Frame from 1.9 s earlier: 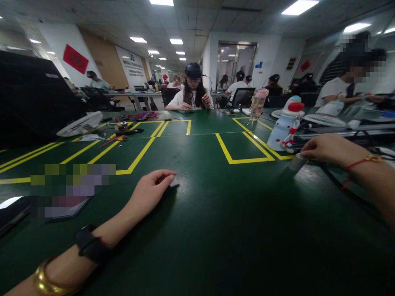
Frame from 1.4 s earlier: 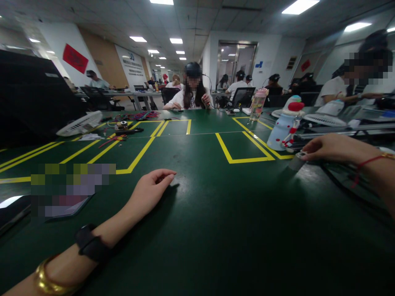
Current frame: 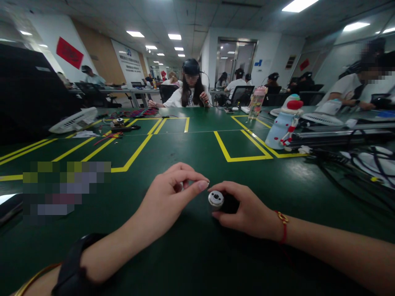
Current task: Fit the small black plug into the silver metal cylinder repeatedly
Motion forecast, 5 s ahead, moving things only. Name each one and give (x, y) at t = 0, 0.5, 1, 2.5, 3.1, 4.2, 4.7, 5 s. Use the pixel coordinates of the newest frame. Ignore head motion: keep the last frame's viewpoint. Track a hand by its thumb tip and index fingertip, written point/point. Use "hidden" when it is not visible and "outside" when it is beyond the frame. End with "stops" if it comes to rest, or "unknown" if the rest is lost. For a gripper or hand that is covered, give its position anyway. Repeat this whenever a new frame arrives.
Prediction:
silver metal cylinder: (215, 201) (237, 176) hidden (290, 161) (290, 161) (232, 176) (211, 199) (211, 199)
small black plug: (208, 183) (208, 208) (208, 208) (295, 151) (294, 151) hidden (210, 194) (211, 193)
left hand: (205, 186)/(208, 187) (204, 201)/(207, 197) (174, 172)/(175, 172) (171, 173)/(173, 172) (171, 173)/(174, 172) (172, 173)/(174, 172) (204, 191)/(209, 187) (208, 190)/(210, 190)
right hand: (219, 217)/(211, 195) (236, 184)/(237, 172) unknown

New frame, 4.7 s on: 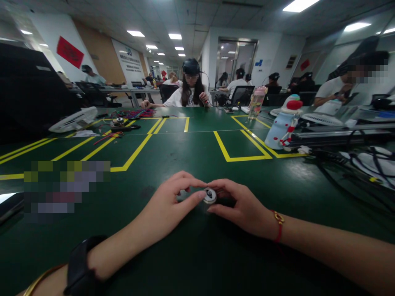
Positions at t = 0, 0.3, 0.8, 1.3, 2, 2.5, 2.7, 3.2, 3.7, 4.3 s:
silver metal cylinder: (210, 198) (210, 198) (217, 197) hidden hidden (288, 162) (288, 162) (288, 162) (288, 162) (280, 159)
small black plug: (209, 193) (210, 192) (205, 208) (204, 208) (247, 157) (294, 152) (293, 151) (291, 154) (292, 153) hidden
left hand: (203, 190)/(208, 186) (206, 189)/(209, 189) (203, 206)/(205, 201) (165, 167)/(167, 167) stops
right hand: (213, 215)/(206, 187) (213, 215)/(208, 193) (219, 204)/(220, 187) unknown

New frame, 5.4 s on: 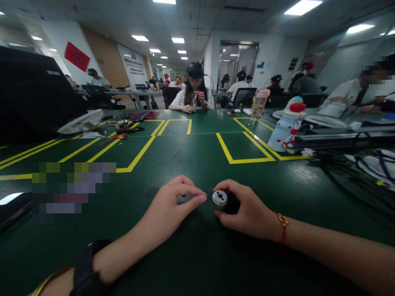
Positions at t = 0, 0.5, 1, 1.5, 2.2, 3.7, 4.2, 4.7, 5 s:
silver metal cylinder: (219, 201) (262, 161) (286, 163) (286, 163) (286, 163) (214, 203) (215, 204) (217, 203) (267, 165)
small black plug: (206, 197) (207, 211) (207, 211) (279, 143) (289, 153) hidden (216, 197) (209, 213) (208, 213)
left hand: (205, 195)/(207, 197) (189, 182)/(191, 182) (171, 169)/(172, 170) (171, 170)/(172, 171) (171, 170)/(172, 171) (172, 171)/(173, 172) (212, 192)/(217, 193) (210, 212)/(210, 210) (179, 175)/(180, 174)
right hand: (220, 215)/(215, 195) (257, 168)/(259, 158) (241, 180)/(237, 166) (278, 147)/(278, 149) (289, 151)/(294, 153) (219, 216)/(214, 196) (216, 222)/(214, 188) (221, 216)/(217, 195) (264, 169)/(267, 162)

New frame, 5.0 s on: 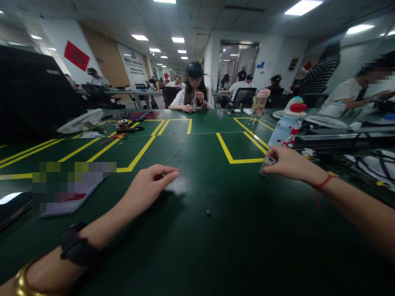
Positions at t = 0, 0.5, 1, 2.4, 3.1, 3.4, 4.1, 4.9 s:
silver metal cylinder: (267, 165) (292, 163) (292, 163) (292, 163) (211, 210) (212, 207) (218, 207) hidden
small black plug: (209, 213) (209, 213) (265, 147) hidden hidden (213, 202) (210, 217) (208, 216)
left hand: (180, 175)/(181, 174) (174, 173)/(173, 175) (175, 174)/(173, 177) (175, 176)/(174, 178) (175, 174)/(174, 177) (198, 191)/(203, 186) (210, 219)/(210, 217) (173, 173)/(173, 175)
right hand: (265, 169)/(268, 162) (240, 184)/(233, 170) (272, 154)/(265, 152) (293, 163)/(292, 150) (218, 221)/(199, 194) (218, 227)/(211, 188) (220, 223)/(216, 202) unknown

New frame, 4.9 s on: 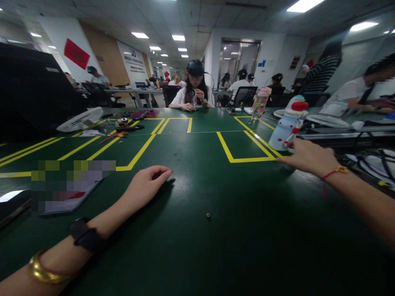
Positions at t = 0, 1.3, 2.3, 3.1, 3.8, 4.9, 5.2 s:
silver metal cylinder: hidden (293, 163) (293, 163) (284, 159) (214, 202) (279, 160) (285, 162)
small black plug: (208, 215) (288, 146) hidden hidden (213, 196) (208, 213) (208, 213)
left hand: (172, 172)/(173, 174) (173, 174)/(175, 176) (174, 174)/(175, 176) (174, 174)/(175, 176) (206, 192)/(209, 189) (173, 171)/(171, 174) (173, 172)/(171, 175)

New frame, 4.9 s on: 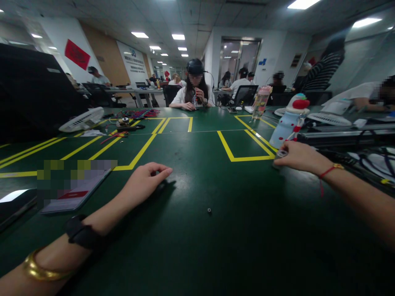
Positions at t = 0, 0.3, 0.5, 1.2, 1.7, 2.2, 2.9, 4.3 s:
silver metal cylinder: (280, 159) (286, 160) (290, 161) (290, 161) (290, 161) (290, 161) (289, 160) (221, 202)
small black plug: (209, 211) (209, 211) (209, 211) (295, 151) (293, 151) (292, 152) hidden (208, 212)
left hand: (173, 170)/(171, 173) (174, 171)/(172, 174) (173, 172)/(172, 174) (173, 172)/(172, 175) (173, 172)/(172, 175) (173, 172)/(172, 175) (174, 172)/(172, 176) (208, 210)/(207, 208)
right hand: (275, 161)/(282, 155) (266, 159)/(275, 147) (219, 208)/(207, 195) (297, 152)/(298, 154) (294, 150)/(296, 151) (292, 151)/(296, 152) (288, 160)/(297, 153) (223, 216)/(217, 194)

